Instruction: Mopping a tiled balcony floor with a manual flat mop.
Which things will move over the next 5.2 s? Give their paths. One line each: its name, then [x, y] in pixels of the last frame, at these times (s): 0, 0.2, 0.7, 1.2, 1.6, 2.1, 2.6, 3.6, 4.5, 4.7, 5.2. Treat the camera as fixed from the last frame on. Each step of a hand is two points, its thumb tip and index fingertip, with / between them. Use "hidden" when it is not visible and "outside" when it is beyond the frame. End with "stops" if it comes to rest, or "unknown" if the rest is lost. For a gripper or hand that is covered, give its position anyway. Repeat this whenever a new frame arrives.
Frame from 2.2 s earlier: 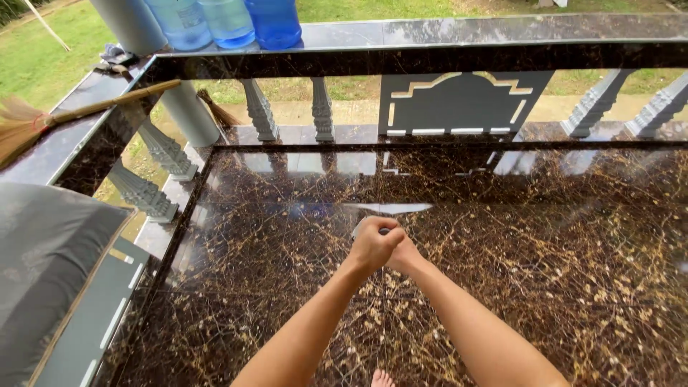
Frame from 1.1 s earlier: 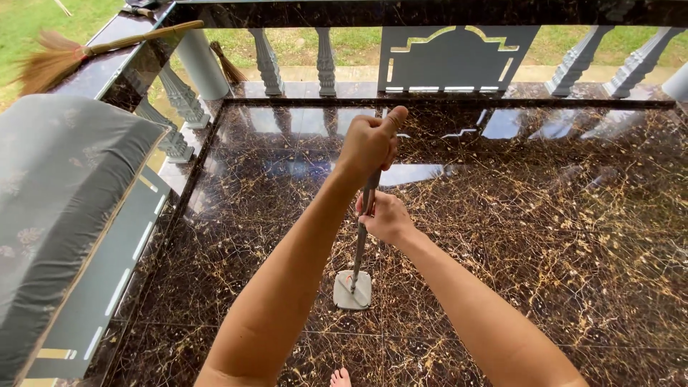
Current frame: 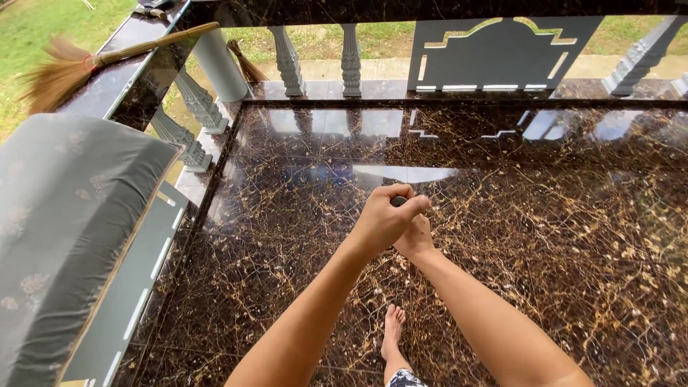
flat mop with grey square head and metal handle: [398, 201] [400, 191] [391, 154] [384, 109] [379, 85] [376, 79] [375, 112] [317, 223] outside outside [326, 303]
left hand: [426, 201]/[416, 214] [425, 186]/[420, 197] [429, 156]/[423, 163] [402, 138]/[395, 144] [397, 125]/[391, 127] [393, 120]/[387, 125] [390, 143]/[384, 148] [344, 236]/[342, 255] [338, 254]/[337, 308] [358, 268]/[351, 309] [382, 337]/[374, 353]
right hand: [383, 222]/[392, 209] [389, 205]/[397, 194] [393, 185]/[398, 180] [385, 147]/[386, 135] [384, 136]/[383, 122] [379, 129]/[377, 118] [379, 153]/[374, 143] [340, 228]/[331, 233] [329, 324]/[329, 314] [335, 324]/[336, 312] [348, 289]/[355, 281]

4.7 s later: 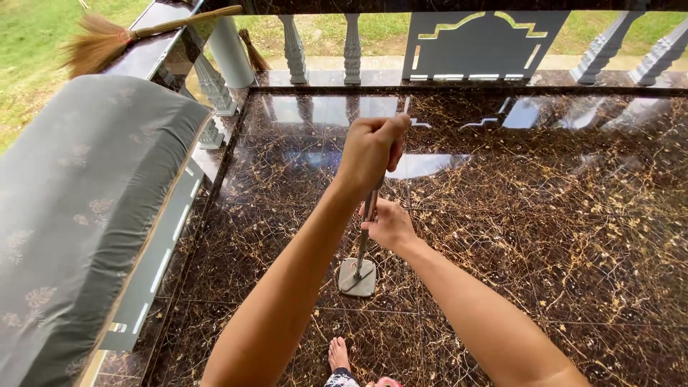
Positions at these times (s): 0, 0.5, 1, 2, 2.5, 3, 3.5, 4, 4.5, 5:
flat mop with grey square head and metal handle: [358, 270] [356, 205] [351, 163] [372, 81] [374, 50] [372, 37] [363, 48] [355, 91] [350, 137] [350, 155]
left hand: [404, 115]/[397, 153] [412, 198]/[406, 213] [391, 207]/[389, 210] [389, 113]/[387, 116] [387, 88]/[384, 92] [383, 66]/[377, 71] [376, 80]/[373, 86] [371, 104]/[366, 113] [356, 117]/[351, 135] [359, 137]/[360, 150]
right hand: [363, 224]/[364, 214] [369, 209]/[374, 204] [362, 201]/[364, 194] [377, 123]/[375, 111] [375, 92]/[377, 79] [372, 70]/[373, 62] [368, 84]/[368, 72] [361, 128]/[357, 117] [347, 158]/[351, 159] [335, 184]/[340, 172]

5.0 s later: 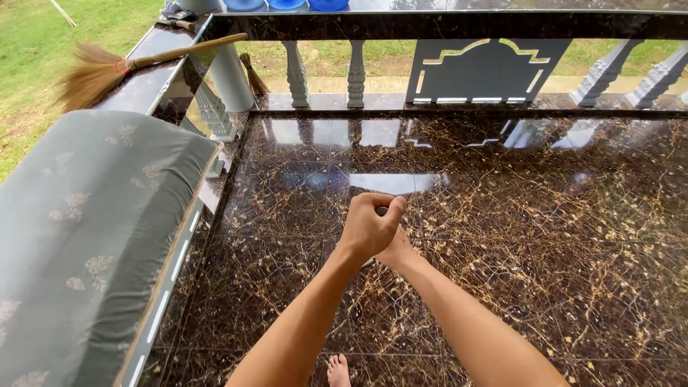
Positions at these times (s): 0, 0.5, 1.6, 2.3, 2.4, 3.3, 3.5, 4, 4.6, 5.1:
flat mop with grey square head and metal handle: [382, 211] [371, 327] [329, 245] [350, 174] [353, 164] [352, 89] [349, 79] [348, 77] [341, 118] [315, 171]
left hand: [401, 200]/[399, 211] [419, 227]/[408, 259] [383, 253]/[376, 266] [390, 168]/[385, 176] [390, 153]/[388, 161] [371, 112]/[366, 117] [365, 106]/[357, 111] [364, 108]/[357, 112] [357, 128]/[356, 135] [357, 122]/[357, 140]
right hand: [361, 238]/[366, 223] [375, 280]/[377, 269] [355, 243]/[350, 242] [357, 194]/[363, 193] [359, 187]/[366, 183] [356, 126]/[354, 117] [352, 118]/[350, 105] [351, 123]/[349, 110] [344, 147]/[341, 139] [339, 168]/[344, 163]

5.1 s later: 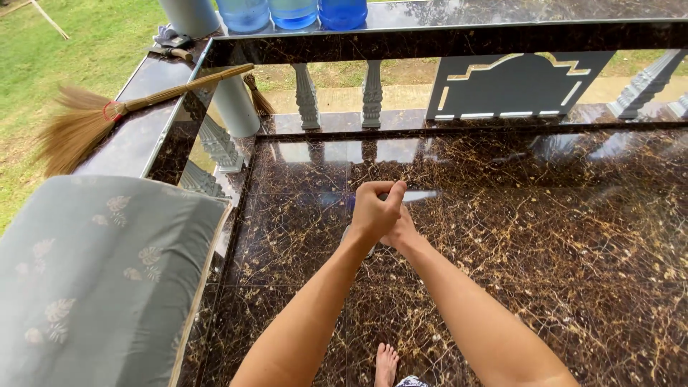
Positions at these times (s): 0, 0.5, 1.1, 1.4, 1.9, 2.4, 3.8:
flat mop with grey square head and metal handle: [347, 233] [358, 335] outside outside outside outside [332, 157]
left hand: [403, 184]/[402, 205] [394, 236]/[398, 246] [405, 343]/outside [383, 381]/outside outside [341, 378]/outside [355, 139]/[356, 150]
right hand: [371, 221]/[376, 215] [356, 273]/[366, 261] [352, 372]/[365, 366] outside outside/[312, 385] [313, 345]/[324, 315] [354, 167]/[350, 167]

